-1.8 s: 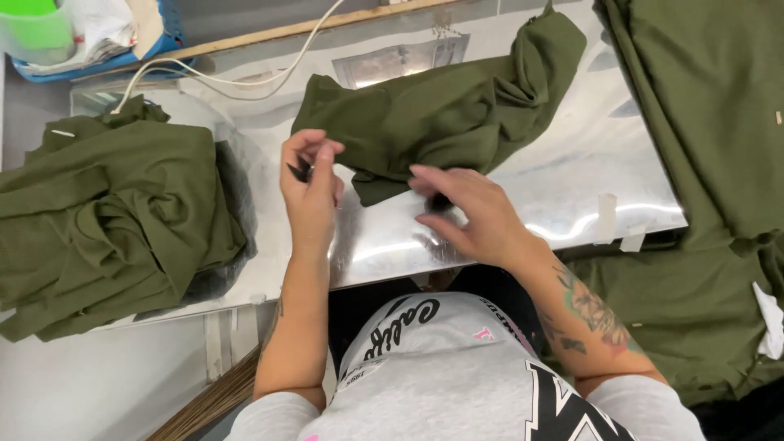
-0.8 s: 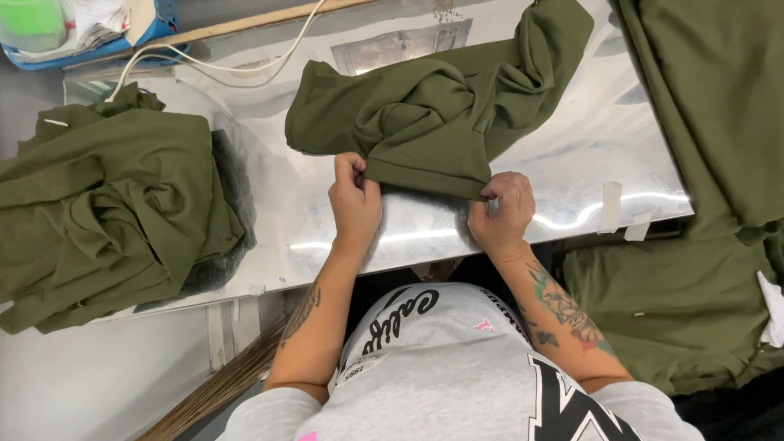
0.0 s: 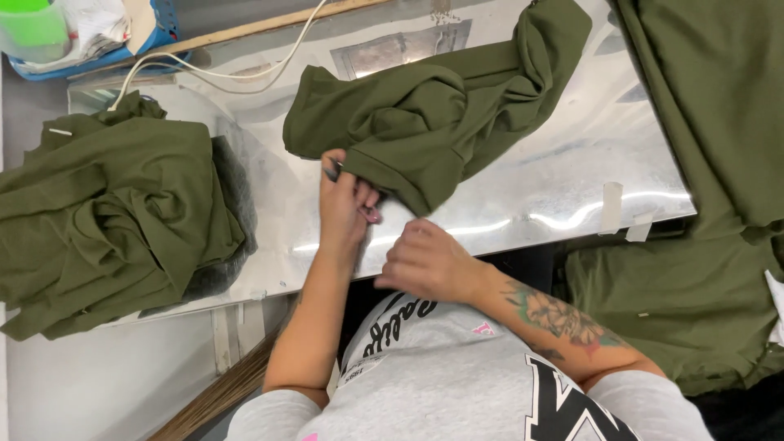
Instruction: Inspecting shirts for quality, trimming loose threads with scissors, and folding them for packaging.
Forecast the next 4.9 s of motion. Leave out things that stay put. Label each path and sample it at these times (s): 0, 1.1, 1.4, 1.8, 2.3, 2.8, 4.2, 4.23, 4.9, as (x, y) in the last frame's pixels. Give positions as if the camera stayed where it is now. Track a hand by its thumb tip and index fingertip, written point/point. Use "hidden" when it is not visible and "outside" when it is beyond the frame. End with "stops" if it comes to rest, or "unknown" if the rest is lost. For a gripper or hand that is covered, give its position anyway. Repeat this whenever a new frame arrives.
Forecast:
olive green T-shirt: (435, 113) (335, 154) (340, 151) (331, 153) (309, 89) (357, 129) (361, 126) (361, 128) (353, 132)
thread snips with pink handle: (345, 186) (409, 188) (410, 189) (410, 194) (20, 75) (212, 189) (320, 208) (317, 206) (190, 203)
left hand: (358, 159)/(350, 165) (440, 197)/(424, 148) (435, 189)/(438, 173) (446, 199)/(432, 162) outside (229, 185)/(210, 160) (347, 194)/(347, 190) (345, 193)/(346, 191) (207, 172)/(196, 165)
right hand: (396, 259)/(397, 258) (474, 186)/(477, 183) (490, 192)/(493, 196) (454, 200)/(462, 170) (606, 19)/outside (540, 159)/(548, 142) (383, 169)/(369, 153) (381, 169)/(367, 151) (503, 126)/(531, 105)

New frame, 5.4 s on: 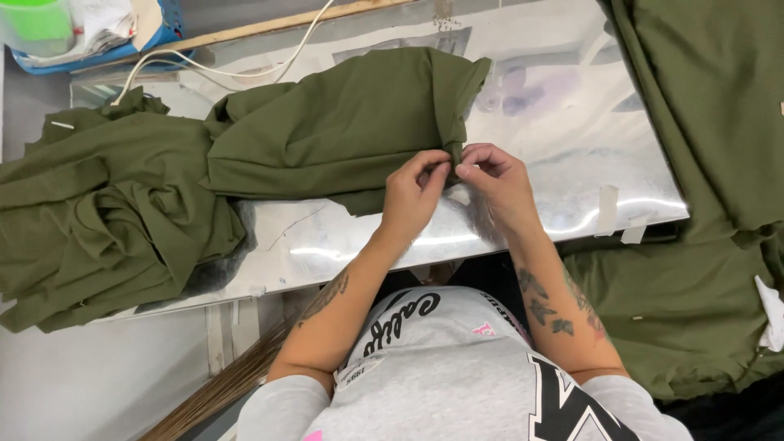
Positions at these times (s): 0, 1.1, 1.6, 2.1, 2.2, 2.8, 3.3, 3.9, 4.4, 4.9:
thread snips with pink handle: (424, 176) (372, 160) (379, 170) (361, 171) (360, 171) hidden hidden (370, 195) (382, 204) (367, 208)
left hand: (447, 170)/(449, 158) (405, 153)/(405, 138) (413, 162)/(414, 146) (397, 162)/(395, 145) (392, 163)/(386, 143) (412, 185)/(415, 155) (415, 186)/(415, 158) (393, 180)/(383, 148) (400, 192)/(400, 189) (385, 198)/(378, 194)
right hand: (452, 171)/(465, 164) (489, 143)/(482, 151) (439, 161)/(460, 136) (444, 162)/(440, 157) (442, 164)/(441, 160) (428, 172)/(427, 169) (425, 174)/(425, 171) (425, 183)/(429, 178) (443, 197)/(436, 208) (437, 203)/(430, 218)

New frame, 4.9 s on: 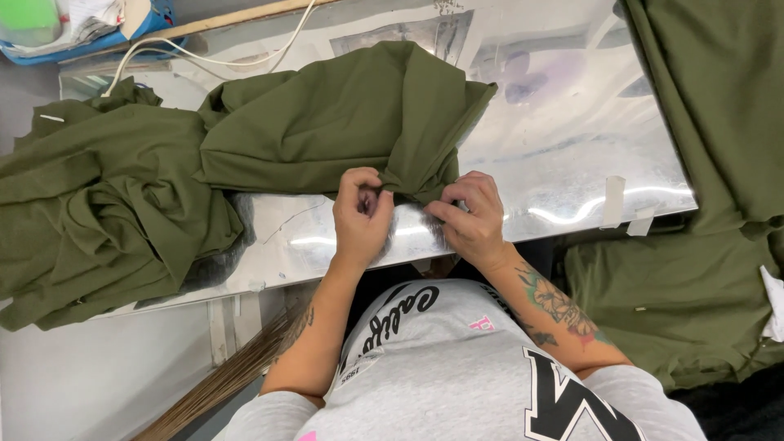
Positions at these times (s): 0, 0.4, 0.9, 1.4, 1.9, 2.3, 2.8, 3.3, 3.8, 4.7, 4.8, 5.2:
olive green T-shirt: (349, 120) (350, 120) (349, 122) (361, 148) (505, 157) (478, 173) (504, 165) (443, 14) (435, 148) (439, 153) (437, 150) (432, 150)
thread snips with pink handle: (366, 200) (355, 201) (371, 215) (353, 206) (336, 197) (322, 189) (192, 75) (116, 67) (268, 81) (429, 95) (408, 112) (320, 181)
left hand: (385, 190)/(378, 185) (385, 187)/(375, 187) (392, 200)/(375, 203) (418, 279)/(422, 276) (410, 338)/(373, 340) (342, 186)/(330, 186) (241, 64)/(208, 35) (184, 60)/(163, 50) (353, 195)/(356, 177) (449, 92)/(445, 85) (477, 74)/(467, 80) (298, 125)/(296, 145)
right hand: (438, 195)/(431, 210) (436, 198)/(426, 213) (428, 199)/(426, 218) (454, 122)/(445, 126) outside (599, 151)/(650, 148) outside (682, 85)/(683, 75) (487, 158)/(516, 133) (584, 316)/(583, 300) (582, 254)/(583, 245) (521, 83)/(518, 75)

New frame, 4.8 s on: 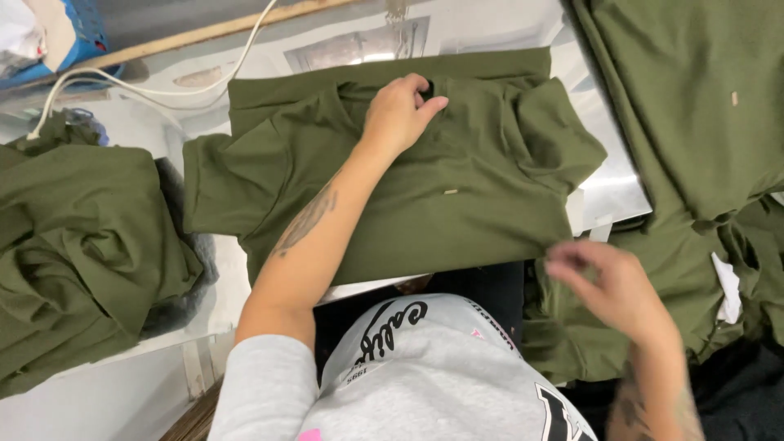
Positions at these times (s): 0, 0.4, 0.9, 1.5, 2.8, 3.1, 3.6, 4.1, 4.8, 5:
thread snips with pink handle: (368, 141) (282, 219) (166, 326) hidden (426, 116) (430, 117) (424, 111) (422, 104) (419, 101) (410, 105)
left hand: (434, 98)/(426, 104) (248, 173)/(249, 193) (180, 327)/(164, 312) (344, 101)/(335, 91) (449, 115)/(447, 110) (450, 115)/(449, 108) (451, 108)/(438, 113) (443, 109)/(431, 115) (443, 103)/(430, 110) (437, 103)/(437, 100)
right hand: (549, 274)/(550, 263) (478, 106)/(475, 97) (493, 27)/(479, 32) (512, 40)/(489, 46) (464, 70)/(465, 39) (463, 71)/(463, 42) (462, 83)/(457, 53) (459, 75)/(473, 55) (460, 76)/(471, 58) (455, 83)/(460, 64)

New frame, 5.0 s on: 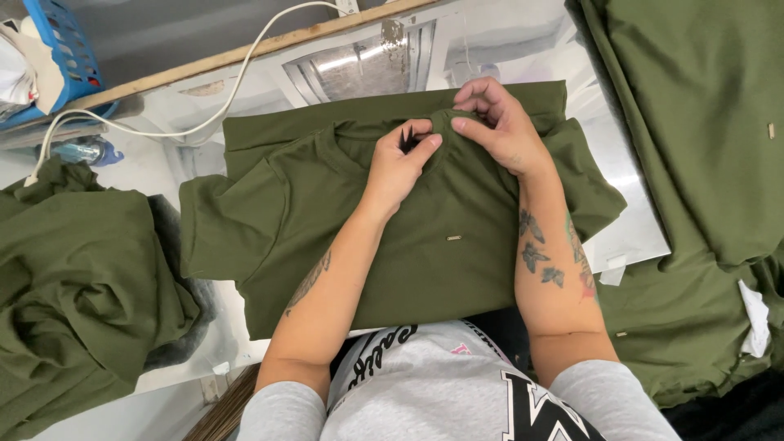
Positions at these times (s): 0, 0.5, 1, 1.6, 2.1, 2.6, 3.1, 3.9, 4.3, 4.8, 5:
olive green T-shirt: (404, 211) (402, 210) (408, 215) (404, 226) (407, 227) (402, 225) (399, 223) (399, 218) stops
thread snips with pink handle: (407, 140) (415, 145) hidden hidden hidden (413, 297) (416, 276) (417, 273) (424, 265) stops
left hand: (436, 138)/(435, 134) (429, 140)/(430, 115) (396, 132)/(397, 127) (396, 187)/(395, 178) (434, 239)/(430, 224) (416, 303)/(433, 299) (417, 285)/(430, 284) (419, 281)/(434, 277) (420, 279)/(431, 273) (422, 272)/(438, 270) (423, 272)/(439, 269)
right hand: (453, 122)/(459, 102) (574, 63)/(579, 63) (453, 132)/(456, 134) (461, 208)/(452, 213) (450, 233)/(449, 231) (440, 249)/(435, 248) (434, 253)/(434, 255) (439, 241)/(435, 242) (433, 243)/(431, 243) (444, 232)/(440, 232) (443, 233)/(441, 235)

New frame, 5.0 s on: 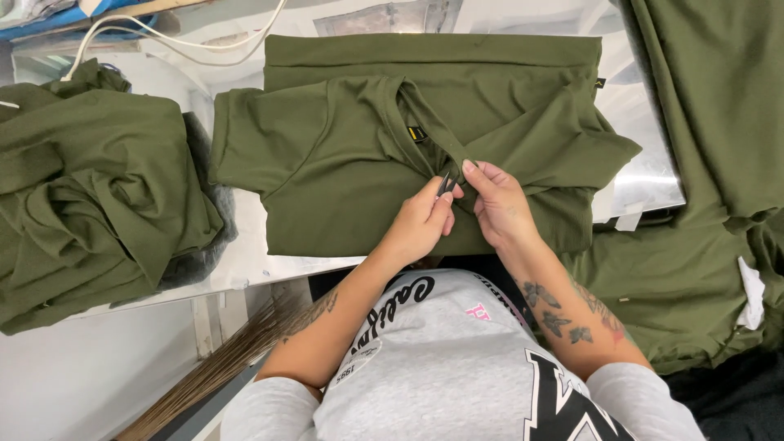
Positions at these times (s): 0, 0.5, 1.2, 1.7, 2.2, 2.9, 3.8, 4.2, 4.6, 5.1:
thread snips with pink handle: (445, 186) (444, 186) (448, 179) (442, 177) (451, 174) (451, 176) (431, 122) (453, 170) (449, 172) (457, 169)
left hand: (445, 196)/(460, 195) (442, 195)/(456, 198) (444, 190)/(453, 193) (446, 188)/(460, 187) (453, 185)/(468, 184) (454, 186)/(468, 186) (433, 126)/(446, 116) (453, 179)/(468, 181) (451, 181)/(464, 187) (459, 180)/(470, 190)
right hand: (466, 164)/(462, 168) (466, 163)/(461, 165) (458, 165)/(454, 164) (469, 160)/(465, 164) (468, 152)/(466, 162) (467, 156)/(463, 159) (482, 144)/(473, 146) (475, 152)/(470, 152) (464, 158)/(463, 159) (474, 154)/(470, 156)

